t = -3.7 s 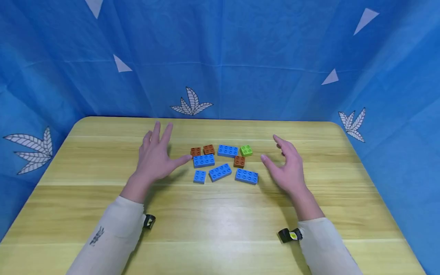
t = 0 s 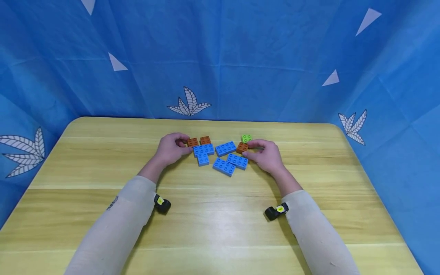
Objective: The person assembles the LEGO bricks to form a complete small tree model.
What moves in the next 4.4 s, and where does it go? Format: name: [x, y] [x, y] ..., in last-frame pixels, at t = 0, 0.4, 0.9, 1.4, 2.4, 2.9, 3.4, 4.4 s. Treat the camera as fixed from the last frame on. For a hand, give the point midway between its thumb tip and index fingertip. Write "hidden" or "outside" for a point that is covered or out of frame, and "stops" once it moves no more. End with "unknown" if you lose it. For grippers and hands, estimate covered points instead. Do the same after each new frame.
brown square brick: [192, 142] [186, 143] [187, 151] [198, 164] [207, 175] [213, 179] stops
brown square brick: [242, 148] [247, 148] [244, 157] [228, 176] [219, 165] [218, 171] stops
long blue brick: [224, 167] [224, 167] [224, 167] [224, 167] [220, 158] stops
left hand: [192, 143] [187, 144] [187, 153] [198, 166] [207, 175] [213, 178] stops
right hand: [246, 148] [251, 148] [248, 158] [233, 176] [224, 166] [223, 171] stops

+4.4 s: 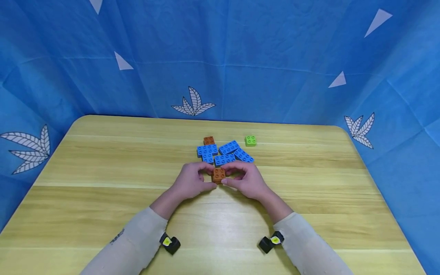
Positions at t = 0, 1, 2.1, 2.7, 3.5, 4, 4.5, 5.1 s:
left hand: [218, 177] [218, 175] [220, 178] [213, 168] [203, 136] [207, 136] [210, 140] [209, 144]

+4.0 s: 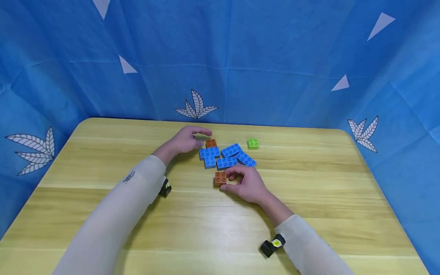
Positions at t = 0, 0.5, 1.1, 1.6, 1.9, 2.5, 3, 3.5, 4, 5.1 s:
brown square brick: [219, 186] [219, 186] [219, 186] [219, 186] [219, 186] [219, 186] [219, 186] hidden hidden [232, 184]
brown square brick: [220, 178] [220, 178] [220, 178] [220, 178] [220, 178] [220, 178] [220, 178] [220, 178] [220, 178] [234, 180]
brown square brick: [211, 144] [210, 144] [209, 147] [202, 145] [201, 143] [210, 156] [219, 170] [222, 174] [222, 175] [234, 173]
left hand: [210, 139] [212, 143] [212, 147] [204, 144] [203, 144] [211, 157] [220, 170] [223, 175] [224, 176] [221, 179]
right hand: [224, 181] [224, 180] [224, 181] [225, 181] [224, 181] [224, 180] [224, 180] [225, 180] [225, 181] [236, 176]

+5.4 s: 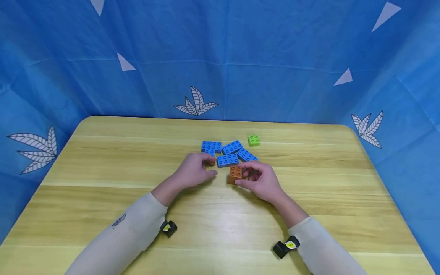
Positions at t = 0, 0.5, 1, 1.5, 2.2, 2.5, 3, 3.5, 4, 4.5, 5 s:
left hand: [219, 167] [223, 162] [221, 163] [216, 159] [218, 167] [218, 168] [218, 167] [222, 167] [227, 167] stops

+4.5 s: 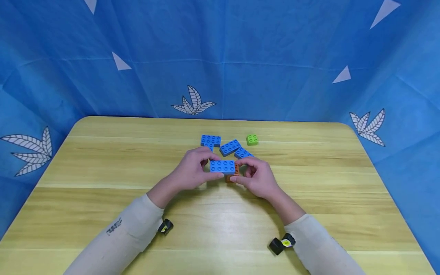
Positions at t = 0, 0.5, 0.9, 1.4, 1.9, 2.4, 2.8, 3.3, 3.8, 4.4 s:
long blue brick: [244, 154] [244, 154] [244, 154] [244, 154] [244, 154] [246, 155] [248, 154] [250, 161] [248, 165] [246, 166]
left hand: [224, 168] [223, 170] [223, 170] [223, 169] [224, 168] [223, 168] [223, 167] [223, 166] [225, 167] [240, 165]
right hand: [234, 172] [234, 172] [230, 167] [230, 167] [249, 154] [246, 157] [248, 156] [250, 162] [248, 165] [247, 166]

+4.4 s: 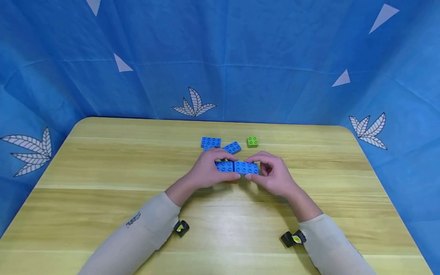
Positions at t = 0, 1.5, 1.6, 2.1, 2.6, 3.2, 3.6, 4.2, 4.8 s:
long blue brick: [232, 148] [232, 148] [232, 148] [232, 148] [232, 148] [230, 149] [229, 148] [227, 142] [227, 159]
left hand: [240, 167] [235, 160] [229, 152] [219, 154] [222, 152] [227, 152] [225, 150] [221, 146] [220, 159]

